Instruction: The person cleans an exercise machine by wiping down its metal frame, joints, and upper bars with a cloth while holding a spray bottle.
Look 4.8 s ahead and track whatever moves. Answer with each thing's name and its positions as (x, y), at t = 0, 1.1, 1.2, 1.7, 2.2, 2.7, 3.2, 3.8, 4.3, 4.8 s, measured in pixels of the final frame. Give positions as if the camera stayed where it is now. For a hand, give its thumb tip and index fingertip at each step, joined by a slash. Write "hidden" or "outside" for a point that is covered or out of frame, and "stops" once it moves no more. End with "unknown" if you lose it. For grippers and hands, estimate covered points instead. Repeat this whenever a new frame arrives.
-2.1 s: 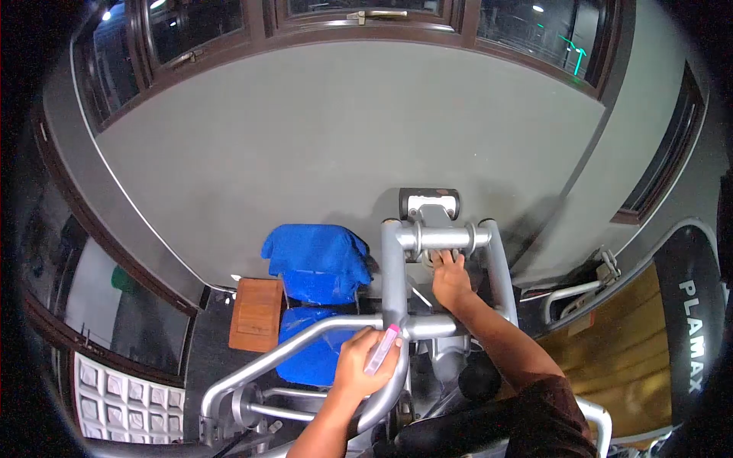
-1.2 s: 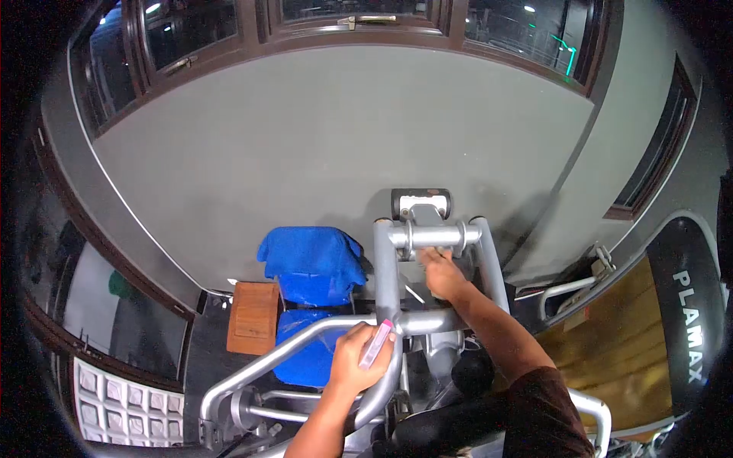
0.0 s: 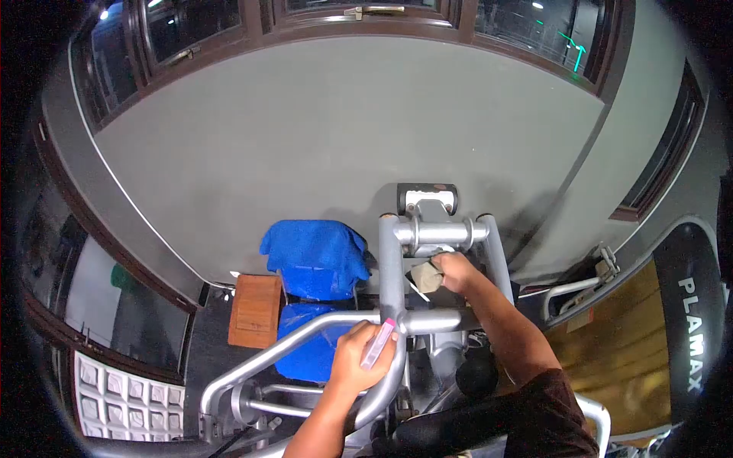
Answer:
clear spray bottle with pink nozzle: (377, 346) (374, 346) (374, 345) (374, 345) (376, 346) (376, 346) (376, 345) (376, 346) (394, 305) (403, 290)
beige cleaning cloth: (427, 276) (445, 254) (446, 252) (436, 249) (440, 261) (429, 279) (428, 272) (468, 238) (497, 219) (468, 221)
left hand: (394, 336)/(388, 338) (391, 336)/(385, 340) (390, 336)/(384, 339) (392, 336)/(387, 336) (393, 337)/(388, 338) (391, 338)/(390, 337) (389, 339)/(390, 335) (391, 337)/(387, 336) (410, 294)/(400, 300) (418, 283)/(405, 289)
right hand: (431, 267)/(428, 265) (443, 272)/(443, 252) (445, 271)/(445, 250) (433, 264)/(429, 247) (440, 283)/(445, 275) (432, 263)/(427, 262) (428, 265)/(421, 252) (495, 212)/(477, 209) (525, 180)/(502, 181) (463, 164)/(459, 166)

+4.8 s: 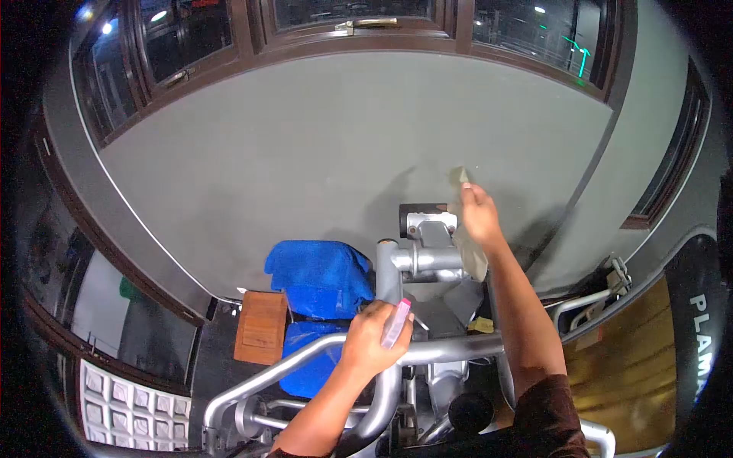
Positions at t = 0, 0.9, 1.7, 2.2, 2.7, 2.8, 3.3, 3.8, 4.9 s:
clear spray bottle with pink nozzle: (395, 325) (374, 319) stops
beige cleaning cloth: (470, 246) (433, 233) (428, 238) (430, 222) (436, 235) (431, 232) (434, 233) (481, 245) (478, 248)
left hand: (410, 318)/(398, 323) (396, 320)/(376, 312) stops
right hand: (463, 186)/(460, 188) (437, 238)/(440, 232) (432, 241)/(426, 245) (433, 219)/(434, 216) (444, 235)/(438, 237) (439, 233)/(434, 232) (439, 233)/(439, 230) (432, 229)/(431, 223) (435, 225)/(437, 220)

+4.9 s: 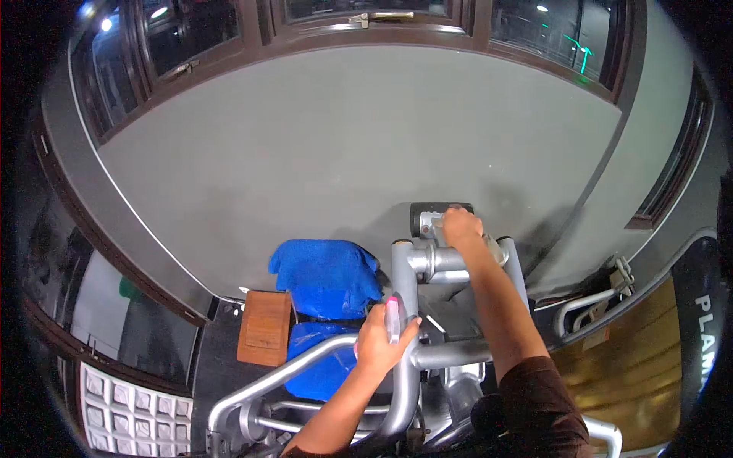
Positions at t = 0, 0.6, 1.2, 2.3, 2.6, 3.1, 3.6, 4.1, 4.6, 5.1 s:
clear spray bottle with pink nozzle: (393, 321) (392, 322) (392, 320) (394, 320) (396, 322) (445, 343) (501, 348) (500, 305) (467, 302) (473, 304)
beige cleaning cloth: (493, 248) (436, 234) (452, 239) (464, 236) (535, 282) (562, 347) (573, 352) (570, 350) (512, 330) (511, 309)
left hand: (416, 323)/(393, 316) (418, 323)/(393, 316) (416, 321)/(392, 312) (417, 321)/(394, 316) (419, 321)/(394, 315) (467, 349)/(450, 347) (515, 357)/(499, 354) (521, 307)/(508, 311) (486, 294)/(480, 295) (494, 305)/(486, 298)
right hand: (450, 225)/(451, 220) (444, 238)/(438, 235) (458, 245)/(452, 242) (468, 239)/(467, 231) (537, 254)/(535, 249) (576, 340)/(571, 333) (576, 346)/(577, 338) (570, 352)/(571, 344) (524, 330)/(522, 322) (520, 308)/(523, 298)

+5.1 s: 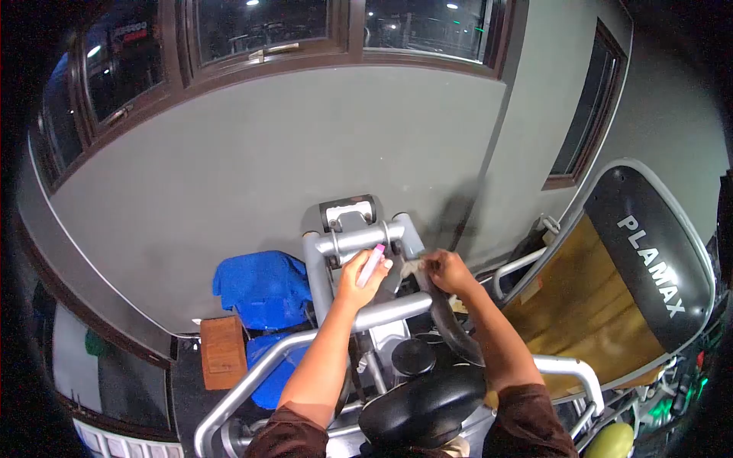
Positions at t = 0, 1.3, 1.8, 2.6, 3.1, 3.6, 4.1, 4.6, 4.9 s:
beige cleaning cloth: (415, 270) (418, 287) (408, 243) (431, 276) (438, 270) (447, 284) (460, 302) (435, 257) (430, 269)
right hand: (422, 267)/(423, 258) (426, 289)/(426, 284) (420, 243)/(419, 235) (436, 278)/(438, 273) (429, 261)/(425, 262) (433, 265)/(432, 265) (443, 277)/(442, 279) (427, 255)/(428, 247) (435, 283)/(432, 274)

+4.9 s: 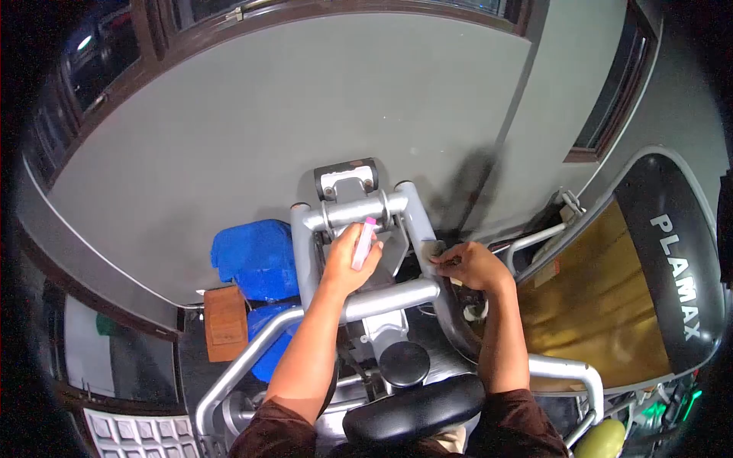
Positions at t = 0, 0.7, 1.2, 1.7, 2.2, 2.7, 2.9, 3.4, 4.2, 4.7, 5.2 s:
clear spray bottle with pink nozzle: (363, 245) (362, 243) (360, 243) (372, 249) (334, 236) (343, 276) (339, 271) (312, 255) (312, 249) stops
beige cleaning cloth: (435, 252) (425, 268) (446, 236) (440, 232) (438, 195) (432, 194) (403, 194) (412, 206) (396, 175) (415, 207) (405, 177)
left hand: (380, 245)/(372, 238) (377, 245)/(370, 236) (376, 245)/(368, 236) (389, 250)/(380, 244) (354, 218)/(346, 222) (365, 221)/(368, 221) (364, 222)/(365, 221) (325, 208)/(330, 205) (322, 207)/(324, 206) (318, 205)/(321, 202) (316, 205)/(316, 202)
right hand: (439, 270)/(437, 258) (433, 285)/(427, 277) (407, 239)/(410, 235) (442, 243)/(433, 233) (438, 194)/(436, 184) (432, 193)/(430, 185) (410, 207)/(407, 200) (417, 219)/(412, 210) (393, 181)/(391, 179) (416, 220)/(410, 211) (406, 178)/(404, 177)

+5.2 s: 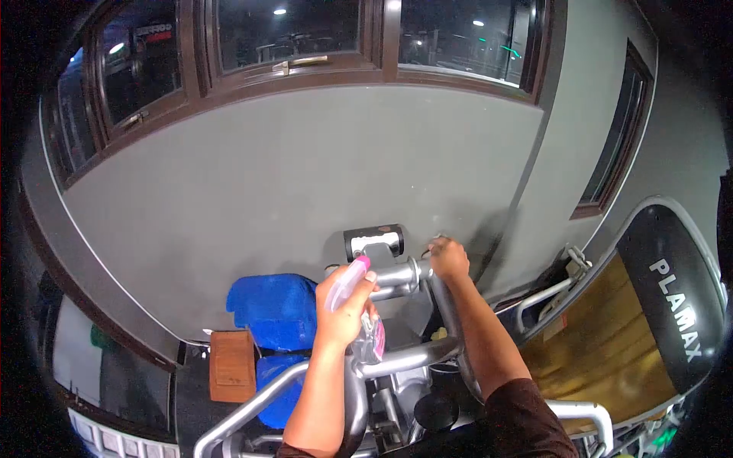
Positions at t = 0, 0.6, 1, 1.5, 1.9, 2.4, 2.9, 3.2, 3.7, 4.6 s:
clear spray bottle with pink nozzle: (361, 309) (367, 311) (350, 310) (341, 317) (328, 329) outside outside outside outside outside
beige cleaning cloth: (433, 245) (465, 314) (439, 255) (432, 264) (443, 316) (470, 363) (487, 391) (487, 390) (487, 385) (494, 394)
left hand: (372, 274)/(369, 270) (380, 277)/(377, 272) (361, 275)/(359, 271) (355, 278)/(352, 277) (340, 290)/(340, 286) outside/(374, 443) outside outside outside outside
right hand: (434, 247)/(432, 245) (453, 290)/(450, 303) (438, 270)/(435, 259) (437, 284)/(434, 275) (452, 328)/(444, 319) (480, 380)/(473, 359) (498, 407)/(486, 393) (496, 406)/(487, 391) (493, 399)/(487, 387) (498, 411)/(493, 397)

